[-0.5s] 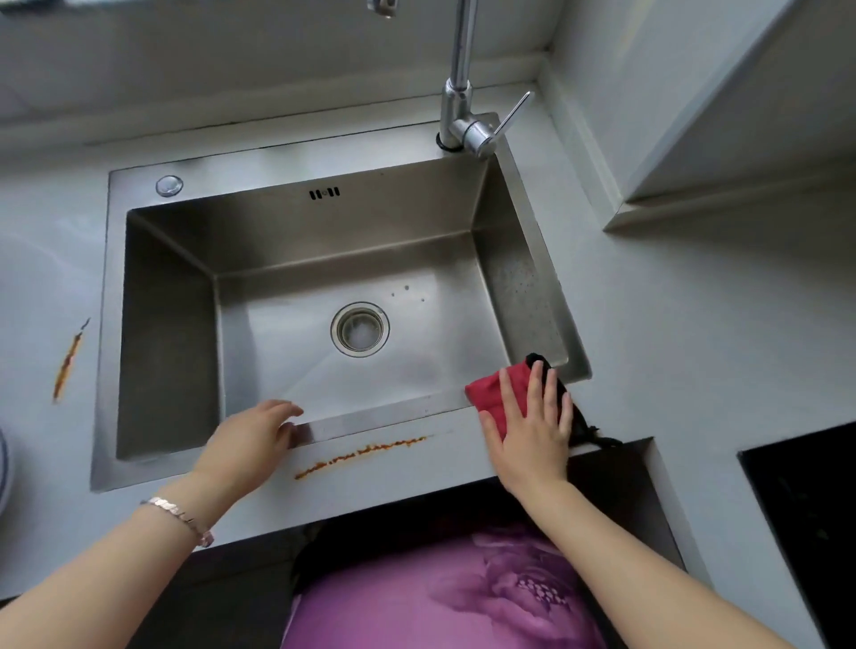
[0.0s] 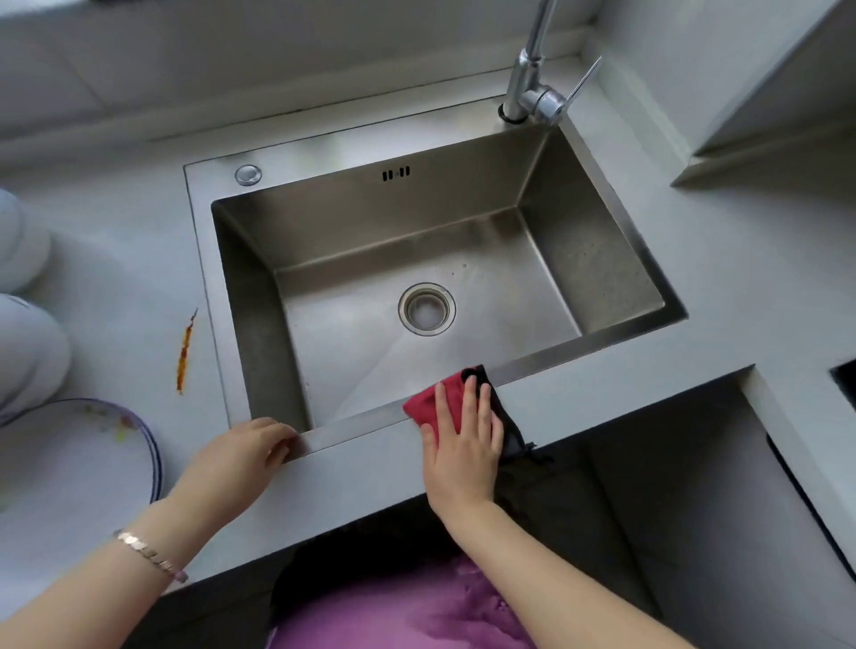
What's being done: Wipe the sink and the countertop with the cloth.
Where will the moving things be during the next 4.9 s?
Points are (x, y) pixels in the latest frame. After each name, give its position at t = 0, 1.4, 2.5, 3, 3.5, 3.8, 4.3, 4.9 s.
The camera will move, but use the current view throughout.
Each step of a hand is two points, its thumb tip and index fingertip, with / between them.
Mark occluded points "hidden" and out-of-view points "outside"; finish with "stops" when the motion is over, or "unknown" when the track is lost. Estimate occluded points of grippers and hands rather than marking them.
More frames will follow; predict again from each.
red and black cloth: (459, 408) (204, 398) (176, 343) (171, 308) (130, 275) (135, 354) (221, 480) (402, 392)
left hand: (285, 438)/(300, 427) (99, 392)/(101, 404) (82, 397)/(97, 396) (38, 466)/(58, 442) (17, 466)/(59, 454) (14, 455)/(36, 431) (45, 473)/(62, 441) (187, 389)/(207, 373)
right hand: (425, 425)/(438, 392) (188, 442)/(190, 433) (167, 343)/(163, 364) (167, 301)/(147, 298) (132, 279)/(95, 274) (145, 357)/(108, 377) (227, 495)/(202, 520) (417, 372)/(385, 403)

